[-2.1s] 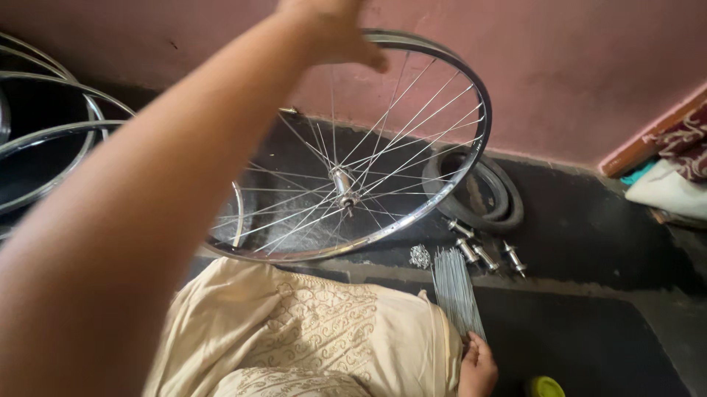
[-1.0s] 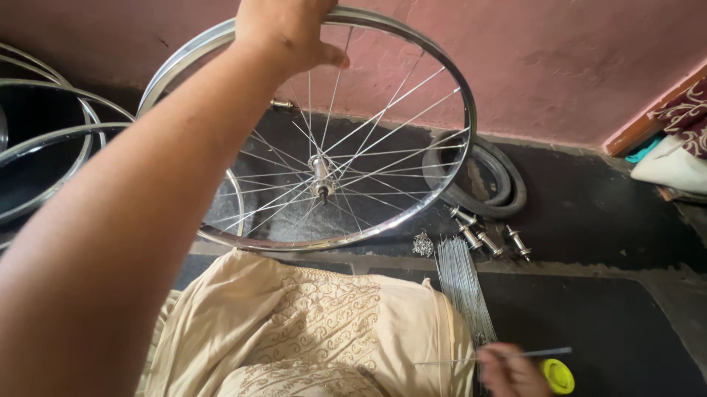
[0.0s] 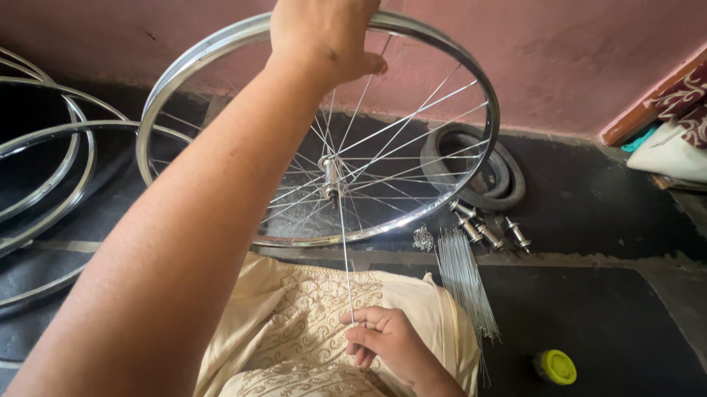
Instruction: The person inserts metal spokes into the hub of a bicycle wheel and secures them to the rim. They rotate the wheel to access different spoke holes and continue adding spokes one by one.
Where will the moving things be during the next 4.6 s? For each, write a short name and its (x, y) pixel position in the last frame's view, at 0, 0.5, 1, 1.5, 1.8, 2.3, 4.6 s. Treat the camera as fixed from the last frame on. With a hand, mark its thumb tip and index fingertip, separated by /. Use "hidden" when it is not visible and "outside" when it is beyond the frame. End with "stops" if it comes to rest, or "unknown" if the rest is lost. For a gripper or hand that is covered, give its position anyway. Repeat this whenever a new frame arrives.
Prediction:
thin metal spoke: (346, 257) (363, 233) (361, 229) (359, 230) (356, 228) (346, 203) hidden
left hand: (382, 73)/(364, 18) (385, 67)/(367, 17) (386, 66)/(368, 17) (385, 66)/(368, 19) (385, 67)/(369, 20) (386, 67)/(367, 19) (371, 60)/(347, 24)
right hand: (351, 333)/(341, 324) (380, 268)/(370, 246) (382, 268)/(376, 250) (379, 274)/(374, 255) (375, 271)/(371, 252) (367, 218)/(370, 194) (446, 322)/(454, 316)

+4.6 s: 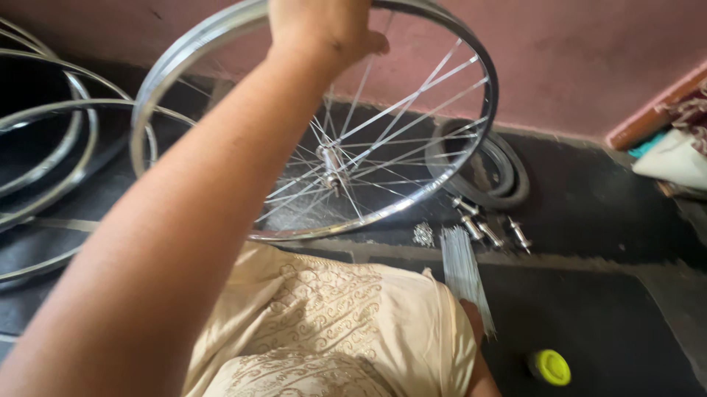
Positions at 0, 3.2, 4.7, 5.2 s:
thin metal spoke: hidden (340, 214) (335, 188) (335, 195)
right hand: (443, 319)/(451, 313) (380, 280)/(376, 258) (361, 247)/(357, 223) (361, 257)/(357, 229)

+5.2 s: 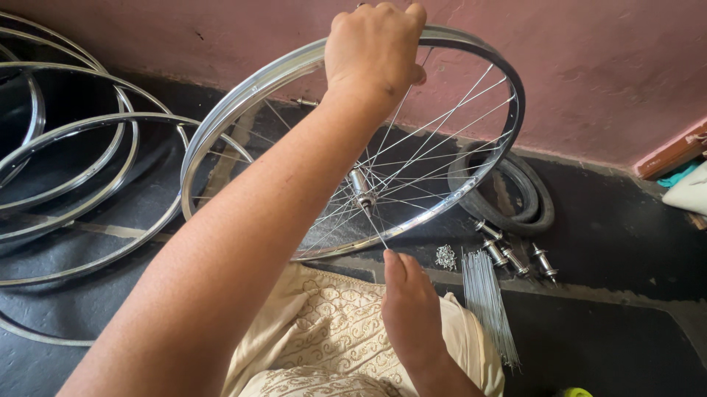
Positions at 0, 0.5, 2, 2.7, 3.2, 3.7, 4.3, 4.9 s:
partly laced bicycle wheel: (358, 179) (358, 179) (415, 185) (374, 186) (387, 191) (381, 190) (385, 192) (389, 193)
thin metal spoke: hidden hidden hidden hidden (564, 319) outside (406, 288) (413, 260)
left hand: (418, 79)/(405, 32) (420, 78)/(407, 32) (320, 108)/(298, 102) (425, 75)/(399, 41) (436, 79)/(406, 60) (427, 75)/(399, 47) unknown
right hand: (393, 280)/(390, 252) (393, 283)/(390, 255) (484, 351)/(490, 353) (494, 357)/(497, 363) (602, 366)/(593, 365) (634, 393)/(602, 380) (439, 358)/(441, 346) (432, 336)/(435, 311)

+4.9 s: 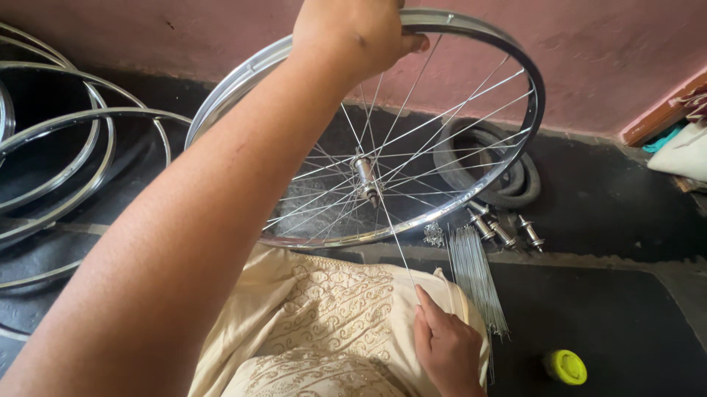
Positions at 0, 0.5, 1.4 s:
thin metal spoke: (395, 237) (393, 214) (387, 203)
right hand: (418, 310)/(419, 285) (420, 269)/(418, 250) (415, 256)/(413, 237)

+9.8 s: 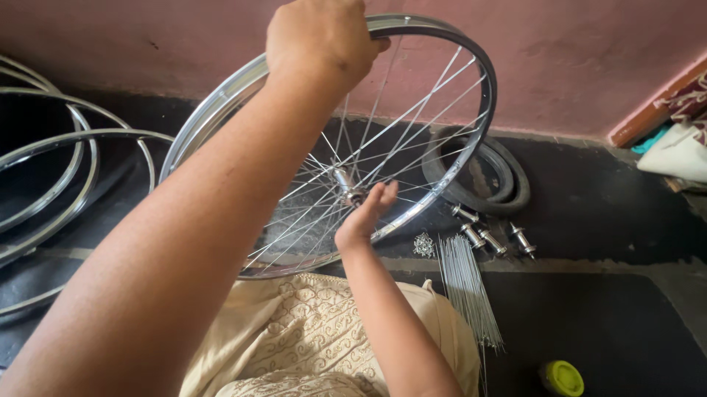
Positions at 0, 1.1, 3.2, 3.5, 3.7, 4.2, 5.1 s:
partly laced bicycle wheel: (342, 176) (338, 173) hidden (347, 173) (357, 174) (378, 180) (370, 179)
thin metal spoke: (336, 158) (303, 153) hidden hidden hidden hidden hidden
left hand: (386, 41)/(352, 24) (351, 31)/(319, 18) unknown
right hand: (388, 191)/(399, 186) (350, 246)/(345, 209) (346, 226)/(352, 207) (350, 214)/(358, 209) (355, 213)/(357, 209) (369, 216)/(367, 213) (425, 219)/(438, 216)

